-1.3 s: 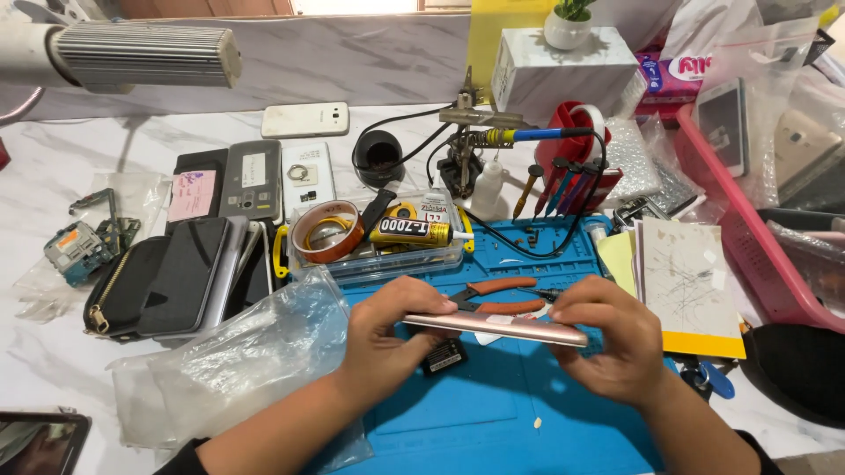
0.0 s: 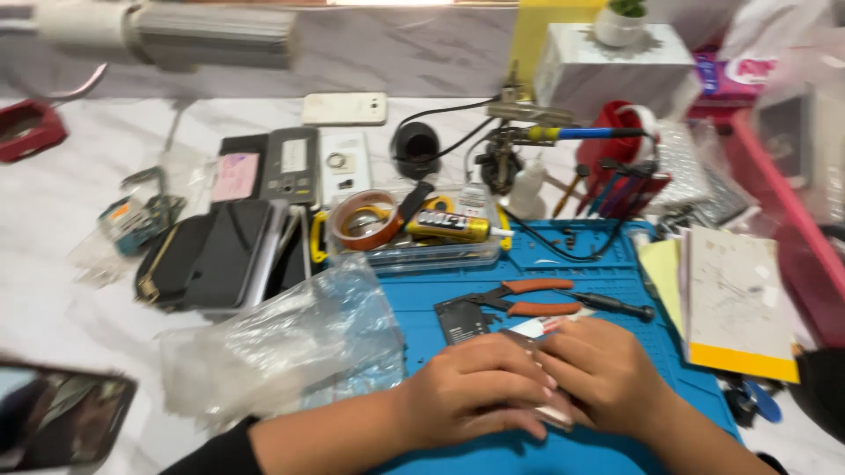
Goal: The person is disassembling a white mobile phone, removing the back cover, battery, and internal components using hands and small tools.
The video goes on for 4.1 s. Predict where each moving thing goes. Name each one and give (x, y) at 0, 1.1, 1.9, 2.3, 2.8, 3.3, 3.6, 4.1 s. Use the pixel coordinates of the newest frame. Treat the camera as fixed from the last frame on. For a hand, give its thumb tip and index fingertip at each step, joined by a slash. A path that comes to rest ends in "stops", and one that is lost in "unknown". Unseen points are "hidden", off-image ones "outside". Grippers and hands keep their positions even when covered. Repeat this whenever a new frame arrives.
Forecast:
rose-gold smartphone: (541, 380) (571, 395) (259, 142) (328, 119) (350, 142) (341, 133) (362, 148) (382, 220)
black phone battery: (461, 321) (461, 321) (461, 321) (461, 321) (461, 321) (461, 321) (461, 321) (443, 336)
left hand: (541, 430)/(549, 398) (509, 359)/(526, 360) (207, 158)/(181, 146) (312, 147)/(320, 122) (332, 165)/(348, 146) (325, 150)/(330, 137) (310, 141)/(323, 117) (309, 190)/(274, 167)
right hand: (544, 400)/(534, 365) (587, 436)/(589, 398) (557, 416)/(567, 411) outside outside (513, 361)/(497, 323) (498, 412)/(483, 379) (461, 364)/(470, 335)

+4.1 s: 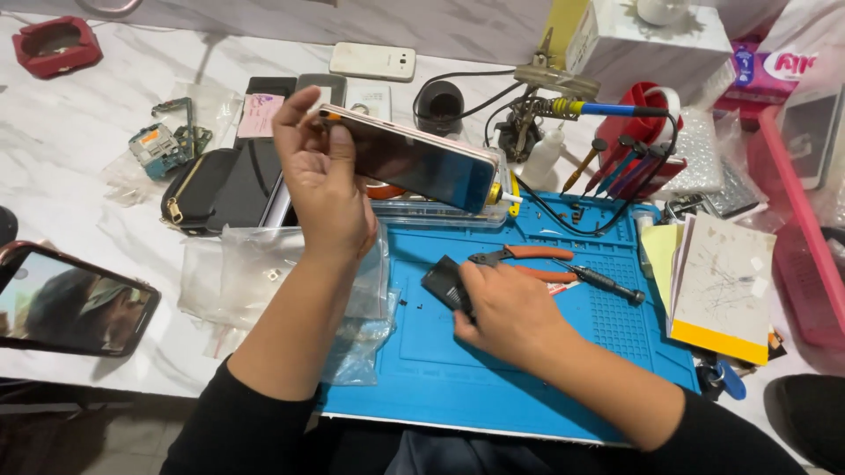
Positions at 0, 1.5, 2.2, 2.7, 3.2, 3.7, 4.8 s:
rose-gold smartphone: (407, 161) (452, 285) (479, 276) (485, 259) (506, 277) (507, 275) (486, 259)
black phone battery: (448, 285) (489, 319) (509, 330) stops
flat metal pry tool with red label: (561, 286) hidden (547, 298) (587, 244) (586, 289) (606, 298) (530, 362)
left hand: (343, 124)/(313, 97) (456, 239)/(478, 184) (491, 230)/(490, 185) (488, 222)/(466, 195) (499, 263)/(486, 218) (507, 258)/(480, 221) (495, 237)/(449, 229)
right hand: (461, 313)/(473, 287) (506, 313)/(488, 299) (564, 296)/(551, 281) (587, 241)/(587, 244) (536, 281)/(531, 269) (542, 285)/(543, 273) (513, 290)/(510, 293)

